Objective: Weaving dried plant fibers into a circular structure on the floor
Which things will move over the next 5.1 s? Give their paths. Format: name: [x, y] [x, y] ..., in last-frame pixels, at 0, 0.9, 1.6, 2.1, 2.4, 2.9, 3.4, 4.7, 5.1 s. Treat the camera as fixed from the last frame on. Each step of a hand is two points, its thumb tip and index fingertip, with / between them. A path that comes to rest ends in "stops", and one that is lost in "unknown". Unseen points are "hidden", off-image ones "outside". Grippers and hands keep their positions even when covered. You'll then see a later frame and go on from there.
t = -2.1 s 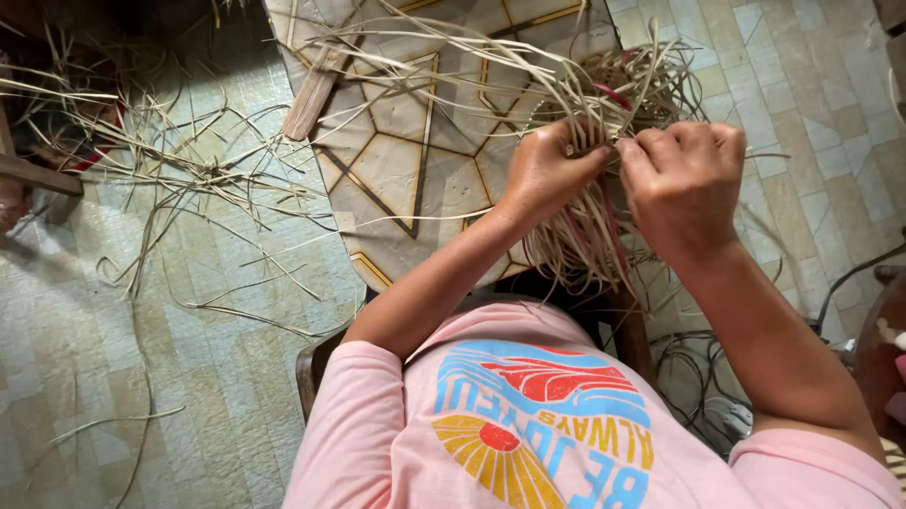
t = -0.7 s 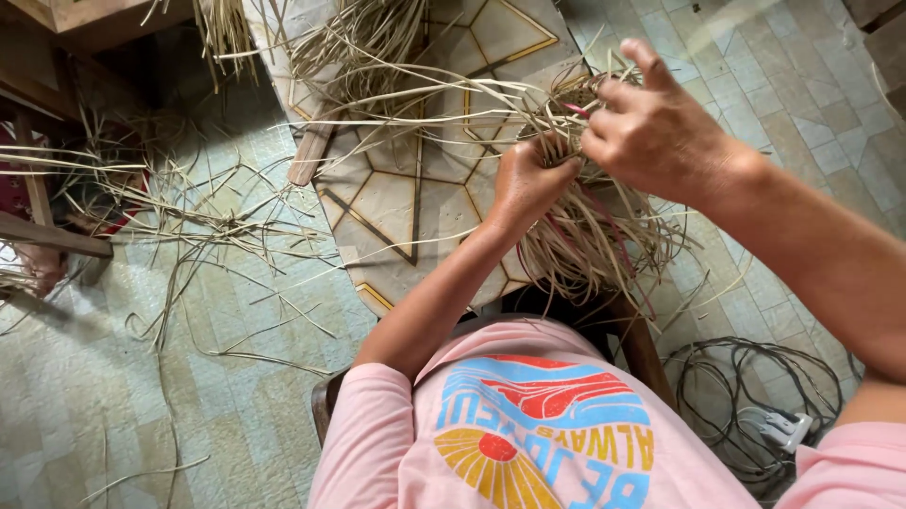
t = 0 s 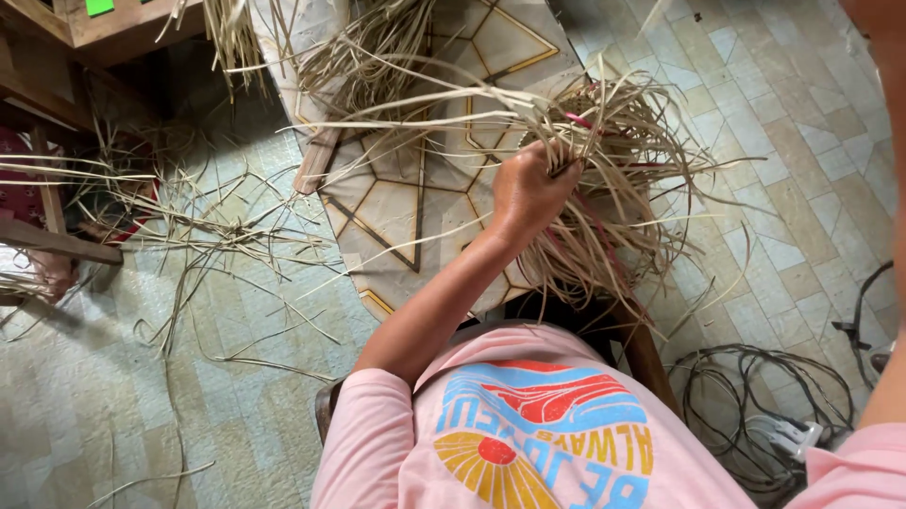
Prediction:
partly woven straw basket with pink strands: [595, 177] [593, 173] [588, 158] [587, 153] [587, 153] [584, 162] [588, 169] [580, 177] [580, 175]
left hand: [577, 164]/[570, 165] [588, 160]/[571, 161] [532, 131]/[519, 135] [551, 132]/[545, 141] [550, 154]/[548, 153] [572, 182]/[563, 176] [576, 187]/[558, 199] [557, 207]/[558, 200] [558, 206]/[556, 205]
right hand: [640, 41]/[639, 47] [594, 159]/[601, 180] [885, 69]/[894, 83] outside [654, 151]/[630, 145] [582, 171]/[585, 160] [590, 194]/[595, 180] [589, 201]/[591, 192] [583, 227]/[600, 196]

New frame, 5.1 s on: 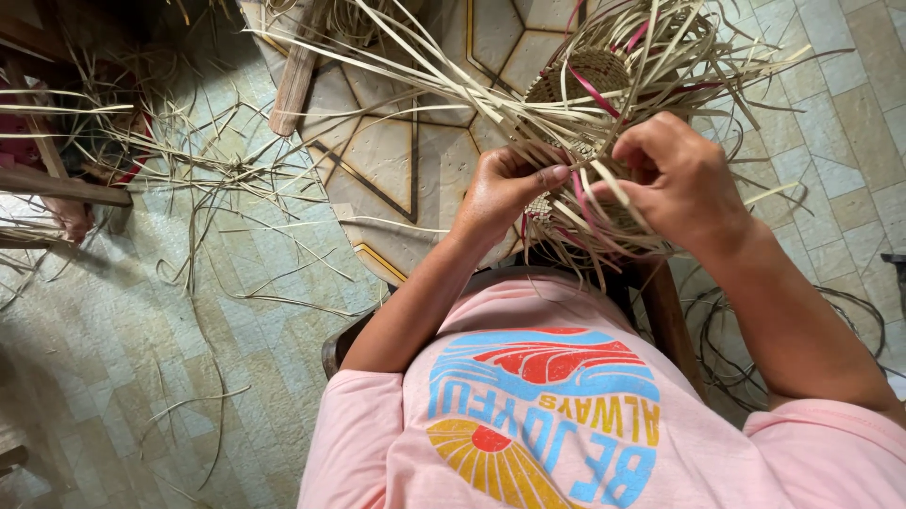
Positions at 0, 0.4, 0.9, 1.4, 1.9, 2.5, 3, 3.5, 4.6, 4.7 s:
partly woven straw basket with pink strands: [597, 130] [598, 126] [541, 99] [521, 132] [518, 141] [531, 145] [554, 151] [557, 152] [557, 147] [554, 144]
left hand: [569, 171]/[568, 167] [557, 169]/[538, 195] [511, 172]/[501, 180] [473, 185]/[472, 189] [481, 210]/[490, 211] [512, 221]/[503, 224] [489, 197]/[503, 201] [517, 204]/[514, 199] [499, 183]/[498, 179] [484, 162]/[485, 157]
right hand: [599, 194]/[622, 157] [595, 166]/[605, 150] [526, 146]/[521, 134] [486, 174]/[480, 169] [488, 183]/[483, 184] [506, 198]/[504, 198] [531, 196]/[530, 191] [528, 219]/[531, 206] [660, 169]/[681, 160] [858, 86]/[884, 65]

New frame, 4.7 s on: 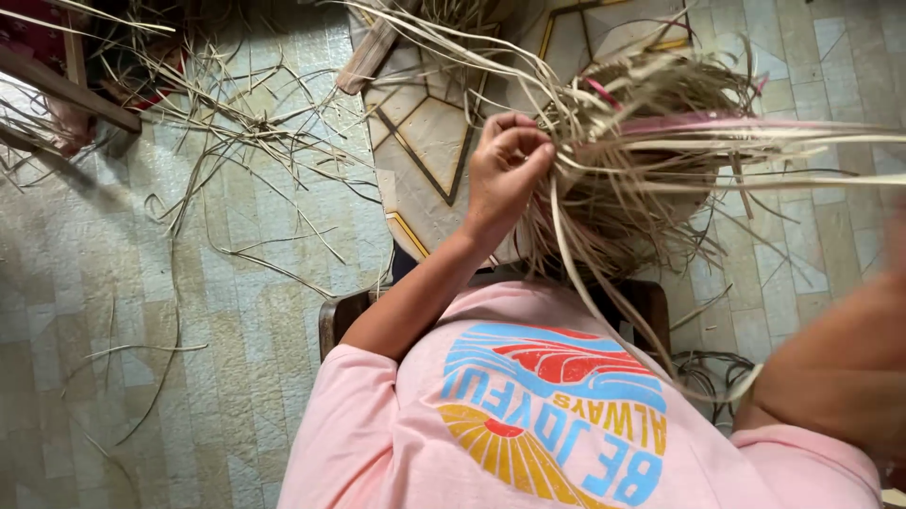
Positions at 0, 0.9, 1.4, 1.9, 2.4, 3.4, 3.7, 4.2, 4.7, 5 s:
left hand: [554, 154]/[554, 151] [580, 169]/[577, 161] [598, 192]/[594, 181] [603, 198]/[603, 181] [596, 186]/[598, 175] [595, 202]/[605, 193] [613, 209]/[615, 195] [597, 202]/[597, 191] [595, 197]/[597, 187] [607, 198]/[606, 190]
right hand: outside [615, 181]/[608, 165] [606, 169]/[603, 165] [608, 168]/[610, 161] [617, 207]/[615, 197] [623, 172]/[624, 167] [614, 172]/[623, 168] [611, 231]/[612, 219] [619, 213]/[616, 200] [618, 193]/[615, 188]

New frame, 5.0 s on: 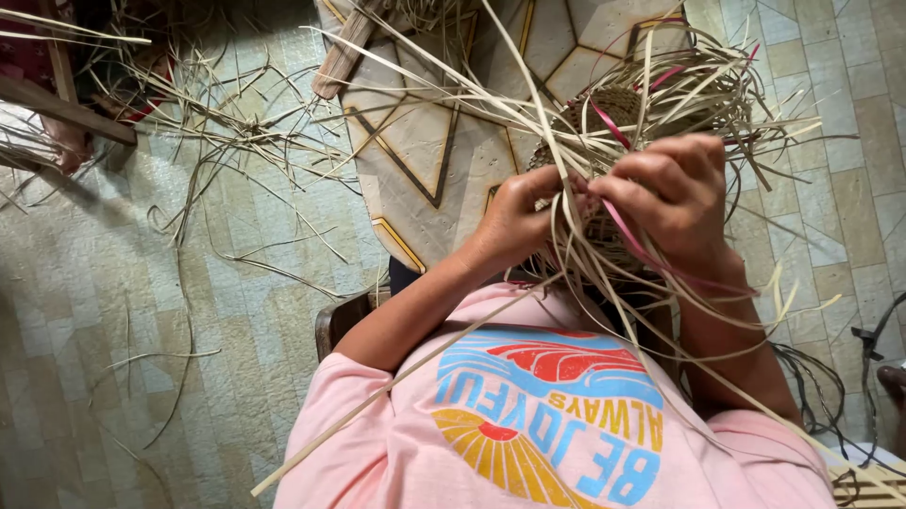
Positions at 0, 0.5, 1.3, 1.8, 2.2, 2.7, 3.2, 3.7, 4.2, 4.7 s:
left hand: [590, 198]/[590, 188] [594, 210]/[583, 196] [582, 197]/[580, 185] [579, 190]/[579, 188] [586, 208]/[575, 204] [582, 209]/[590, 196] [582, 185]/[580, 174] [592, 195]/[592, 175] [593, 140]/[556, 173] outside
right hand: [598, 195]/[595, 189] [576, 176]/[586, 174] [597, 192]/[594, 196] [605, 197]/[596, 189] [570, 170]/[576, 158] [580, 162]/[585, 165] [592, 199]/[595, 198] [600, 182]/[592, 177] [564, 205]/[559, 199] [684, 245]/[648, 240]

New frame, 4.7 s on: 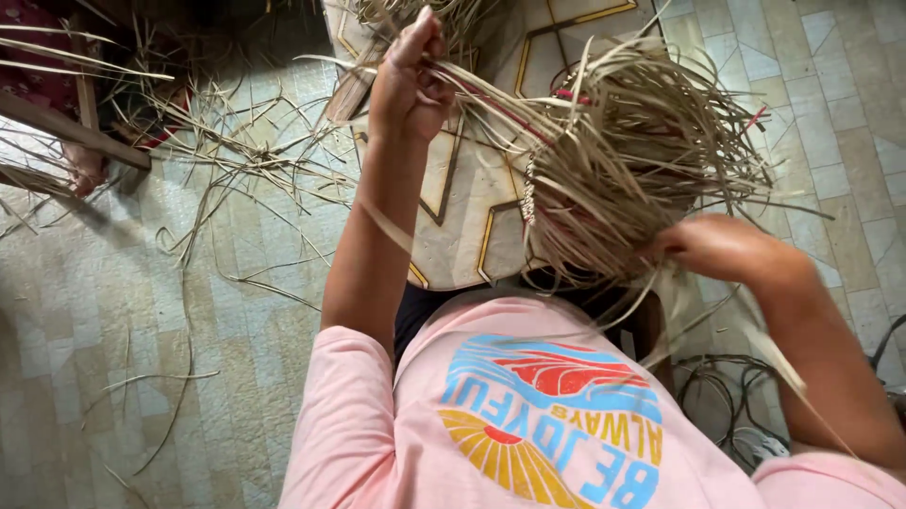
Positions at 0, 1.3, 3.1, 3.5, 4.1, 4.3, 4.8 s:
partly woven straw basket with pink strands: [620, 158] [623, 156] [646, 170] [629, 176] [656, 173] [653, 164] [648, 171]
left hand: [429, 19]/[437, 33] [605, 140]/[599, 133] [636, 165]/[630, 157] [617, 153]/[611, 142] [586, 138]/[585, 139] [621, 146]/[603, 140] [571, 243]/[563, 242]
right hand: [673, 258]/[639, 254] [571, 211]/[583, 208] unknown

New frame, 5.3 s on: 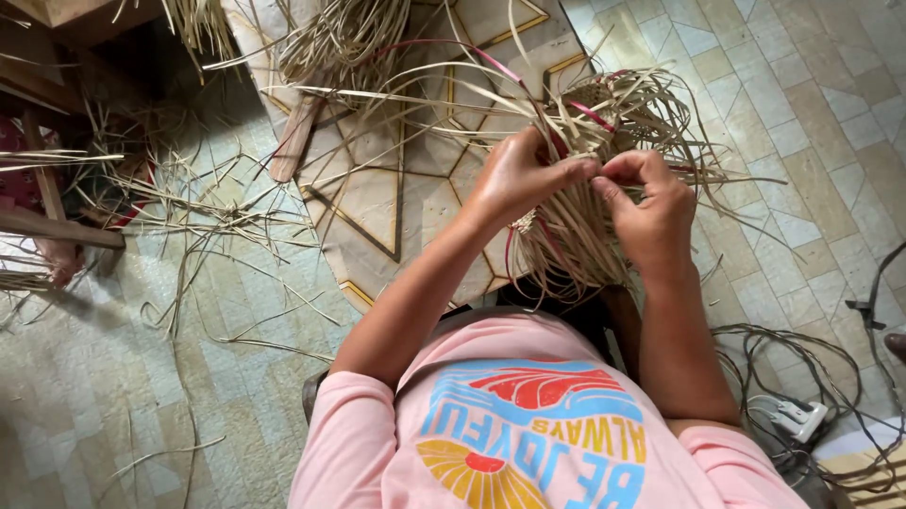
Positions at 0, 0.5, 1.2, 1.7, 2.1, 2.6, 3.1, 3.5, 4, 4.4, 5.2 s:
partly woven straw basket with pink strands: [597, 167] [597, 162] [578, 167] [575, 169] [577, 184] [571, 182] stops
left hand: [597, 163]/[562, 157] [565, 157]/[550, 165] [552, 166]/[541, 170] [556, 176]/[549, 177] [557, 182]/[561, 182] [538, 179]/[535, 189] [551, 184]/[559, 177] [555, 185]/[556, 186] [572, 185]/[564, 192] [564, 191]/[572, 189] [520, 195]/[513, 219]
right hand: [595, 178]/[608, 170] [592, 155]/[595, 158] [559, 190]/[558, 178] [558, 196]/[548, 194] [554, 112]/[556, 113] [554, 106]/[557, 104] [556, 167]/[556, 157] [559, 193]/[558, 191] [577, 216]/[568, 219] [571, 164]/[578, 155] [566, 198]/[534, 179]

